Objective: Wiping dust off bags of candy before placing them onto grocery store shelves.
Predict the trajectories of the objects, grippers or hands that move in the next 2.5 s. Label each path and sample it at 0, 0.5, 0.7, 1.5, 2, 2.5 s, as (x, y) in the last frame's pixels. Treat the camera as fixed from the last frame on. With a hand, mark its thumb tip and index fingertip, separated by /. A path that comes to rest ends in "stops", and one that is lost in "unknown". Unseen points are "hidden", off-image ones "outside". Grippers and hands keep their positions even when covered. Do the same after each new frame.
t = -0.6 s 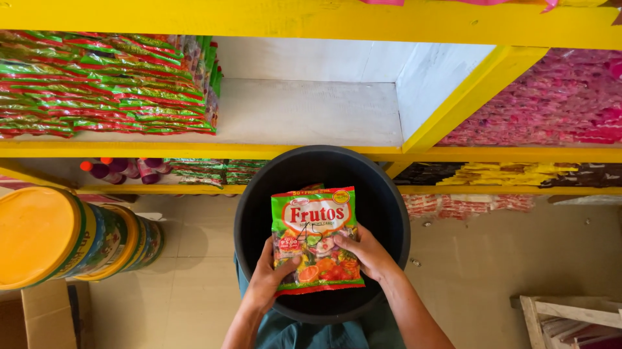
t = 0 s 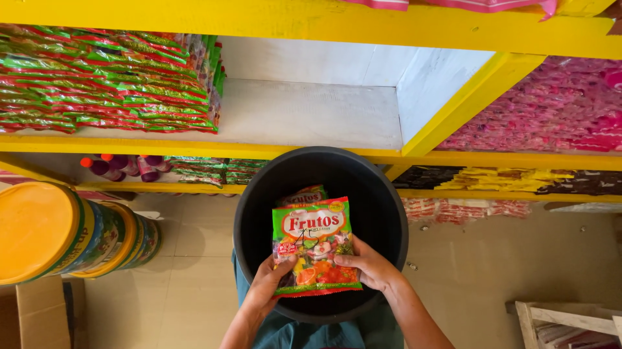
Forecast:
green and red Frutos candy bag: (315, 247) (312, 251) (308, 253) (258, 143) (251, 131) (250, 123)
left hand: (292, 259)/(297, 256) (286, 271)/(285, 245) (278, 261)/(276, 245) (232, 150)/(217, 141) (225, 160)/(216, 136) (225, 152)/(220, 140)
right hand: (336, 260)/(330, 240) (342, 259)/(334, 237) (333, 258)/(326, 239) (284, 147)/(291, 138) (271, 141)/(287, 127) (270, 134)/(278, 119)

